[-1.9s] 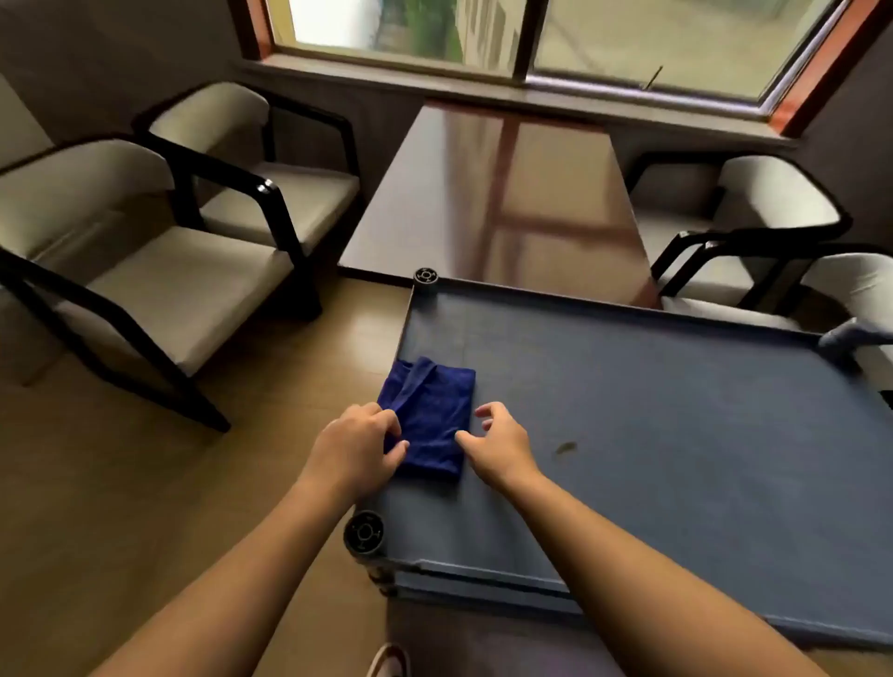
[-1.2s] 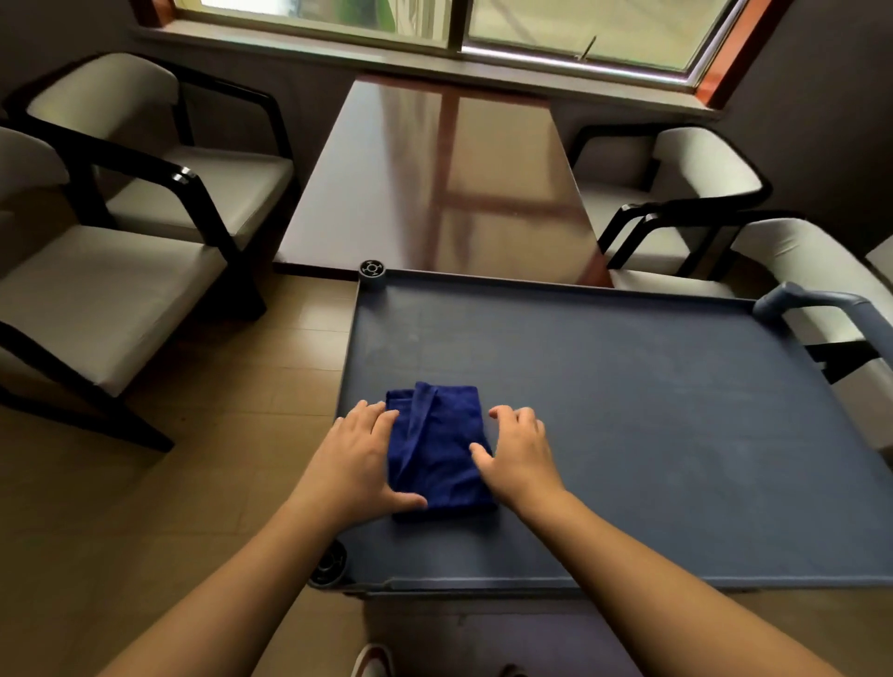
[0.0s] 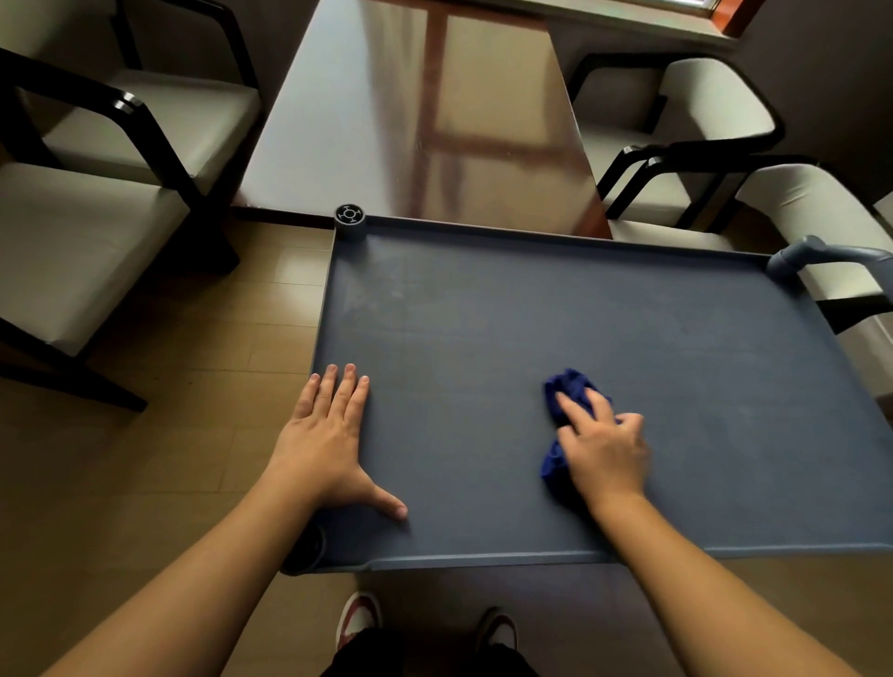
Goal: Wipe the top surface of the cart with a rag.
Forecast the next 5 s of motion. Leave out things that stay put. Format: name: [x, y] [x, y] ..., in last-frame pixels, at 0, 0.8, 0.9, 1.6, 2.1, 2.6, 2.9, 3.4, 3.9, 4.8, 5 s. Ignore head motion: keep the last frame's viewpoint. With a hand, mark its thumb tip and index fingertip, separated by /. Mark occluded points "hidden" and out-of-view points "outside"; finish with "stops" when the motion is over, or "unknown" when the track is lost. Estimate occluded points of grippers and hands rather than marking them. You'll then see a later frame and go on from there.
blue rag: [568, 430] [491, 334] [434, 315] [448, 337] [666, 366] [566, 313] [437, 293] [484, 279] [628, 302] [463, 454] [497, 512]
left hand: [414, 506]/[361, 365] [412, 434]/[359, 318] [412, 434]/[357, 319] [416, 431]/[359, 317] [420, 432]/[363, 319] [451, 436]/[398, 314] [448, 438]/[396, 315] [450, 429]/[397, 310] [450, 432]/[397, 312] [426, 561]/[394, 395] [428, 564]/[397, 398]
right hand: [577, 435]/[576, 403] [496, 328]/[495, 296] [441, 314]/[444, 280] [434, 343]/[432, 317] [657, 372]/[659, 355] [555, 299]/[557, 282] [401, 280]/[405, 261] [473, 277]/[466, 262] [622, 296]/[622, 283] [423, 464]/[420, 437] [470, 533]/[459, 503]

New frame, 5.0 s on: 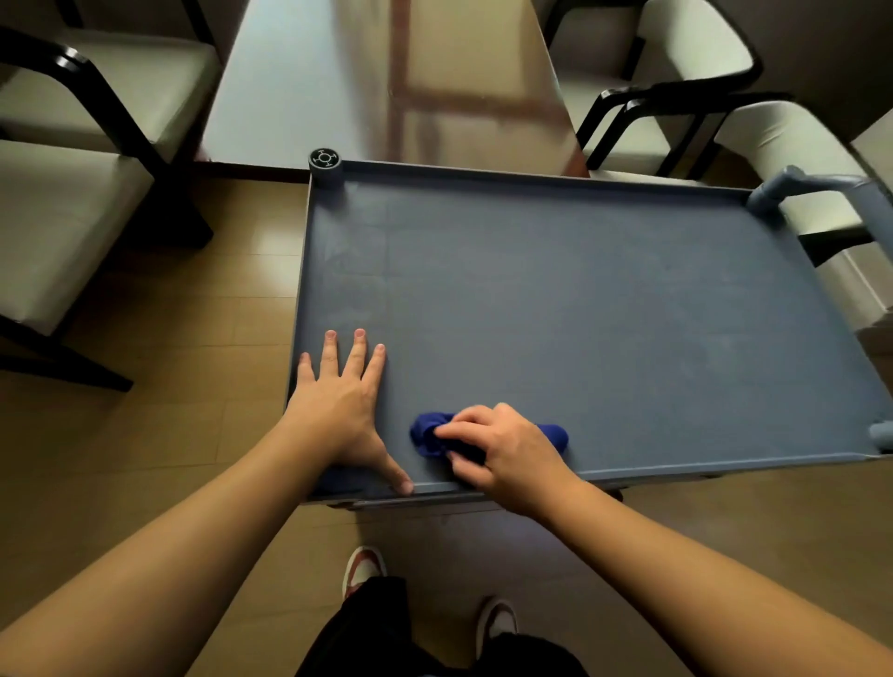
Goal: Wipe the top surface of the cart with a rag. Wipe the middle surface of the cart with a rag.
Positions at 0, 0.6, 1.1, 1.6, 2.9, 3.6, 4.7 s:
blue rag: [481, 437] [645, 433] [599, 549] [478, 500] [456, 435] [536, 453] [478, 447]
left hand: [417, 487]/[378, 339] [450, 508]/[391, 361] [446, 609]/[426, 556] [436, 507]/[396, 428] [435, 503]/[389, 426] [437, 508]/[385, 429] [439, 509]/[382, 433]
right hand: [456, 457]/[444, 432] [649, 434]/[637, 409] [611, 545]/[613, 516] [479, 479]/[477, 465] [451, 442]/[453, 424] [531, 437]/[534, 427] [473, 433]/[478, 425]

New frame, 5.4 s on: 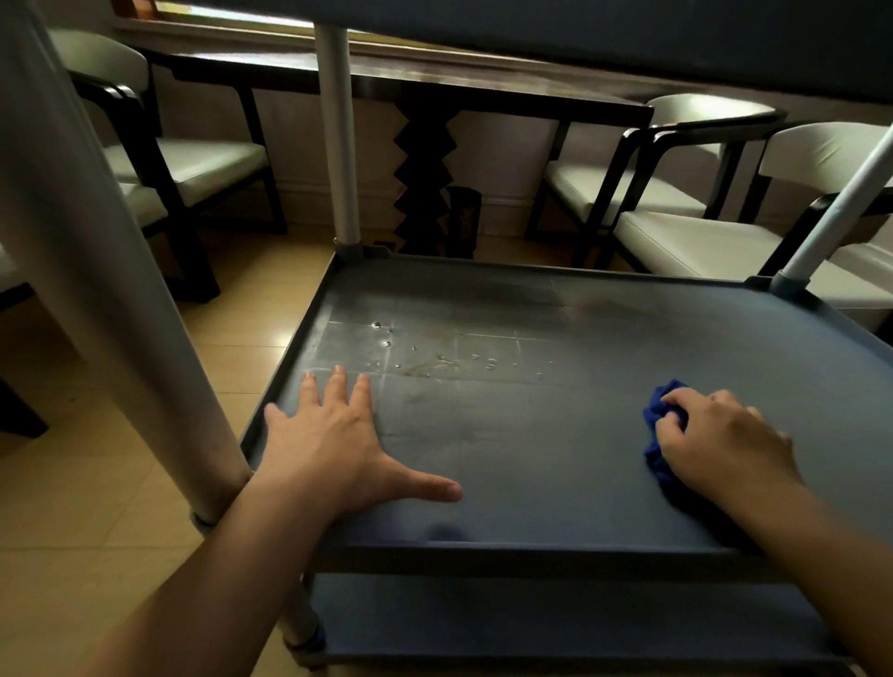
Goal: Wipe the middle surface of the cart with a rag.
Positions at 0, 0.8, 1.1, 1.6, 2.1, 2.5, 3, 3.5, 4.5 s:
blue rag: [674, 444] [355, 356] [367, 355] [492, 359] [628, 376] [555, 344] [361, 339] [464, 329] [416, 402]
left hand: [457, 487]/[365, 363] [445, 460]/[349, 369] [446, 462]/[341, 359] [447, 462]/[345, 359] [448, 453]/[350, 353] [452, 453]/[351, 357] [449, 452]/[350, 364] [454, 452]/[357, 352] [379, 356]/[358, 368]
right hand: [668, 417]/[668, 406] [348, 330]/[352, 311] [357, 340]/[367, 333] [500, 332]/[505, 339] [614, 351]/[642, 343] [562, 298]/[555, 306] [353, 327]/[368, 313] [465, 318]/[466, 307] [405, 399]/[392, 384]

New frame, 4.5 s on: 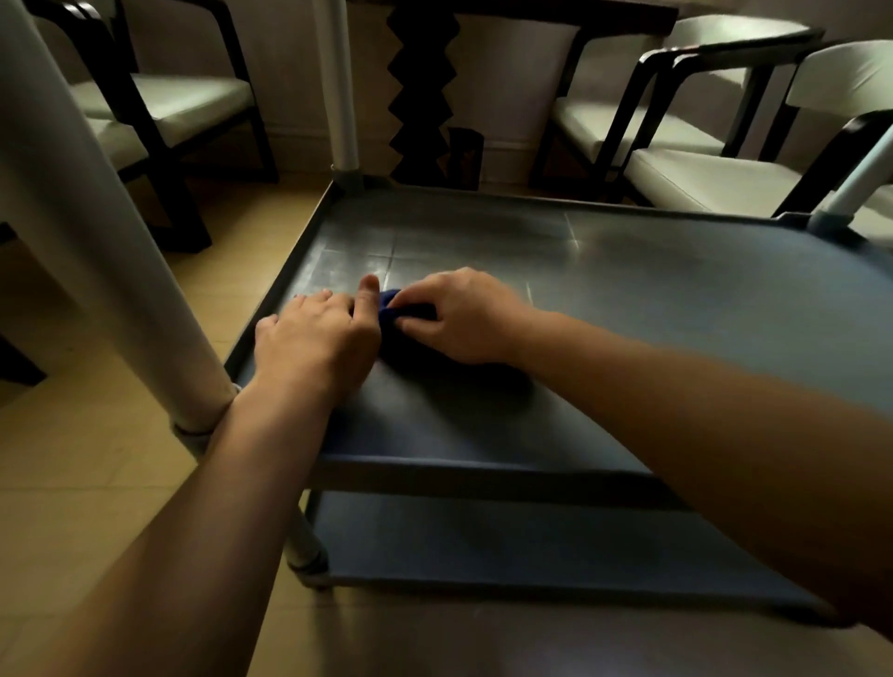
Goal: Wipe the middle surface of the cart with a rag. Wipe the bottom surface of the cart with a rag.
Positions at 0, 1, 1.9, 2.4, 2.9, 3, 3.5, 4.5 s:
blue rag: [412, 328] outside [418, 530] [415, 507] [442, 506] [476, 499] [590, 511] [417, 459]
left hand: [371, 279]/[350, 297] [381, 640]/[372, 610] [416, 591]/[377, 479] [424, 577]/[373, 464] [426, 563]/[384, 466] [426, 564]/[385, 467] [427, 562]/[381, 466] [425, 551]/[364, 462]
right hand: [399, 323]/[385, 310] [509, 643]/[483, 616] [422, 513]/[427, 503] [405, 476]/[413, 449] [429, 487]/[435, 461] [464, 483]/[470, 460] [588, 470]/[595, 464] [405, 447]/[407, 428]

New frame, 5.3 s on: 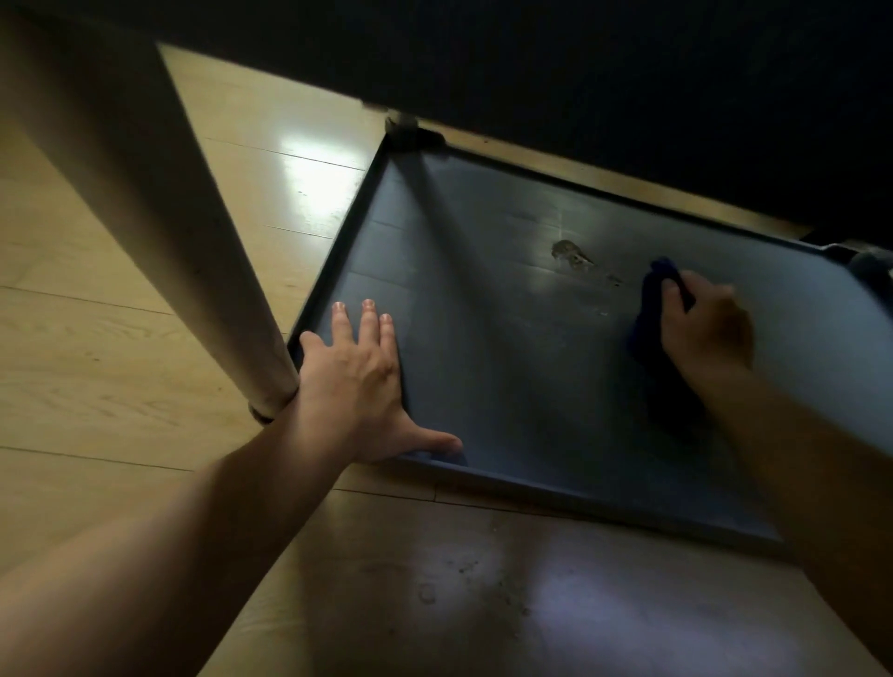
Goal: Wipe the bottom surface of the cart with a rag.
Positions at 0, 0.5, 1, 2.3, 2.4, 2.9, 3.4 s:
blue rag: [656, 324] [456, 240] [622, 274] [633, 437] [657, 444] [676, 455] [711, 446]
left hand: [468, 445]/[383, 307] [462, 441]/[383, 305] [462, 441]/[383, 304] [466, 450]/[390, 309] [466, 450]/[390, 309] [639, 414]/[555, 374] [709, 452]/[679, 420]
right hand: [668, 273]/[671, 272] [434, 233]/[450, 214] [642, 285]/[660, 283] [635, 461]/[623, 427] [652, 469]/[642, 433] [707, 419]/[717, 417] [738, 438]/[718, 399]

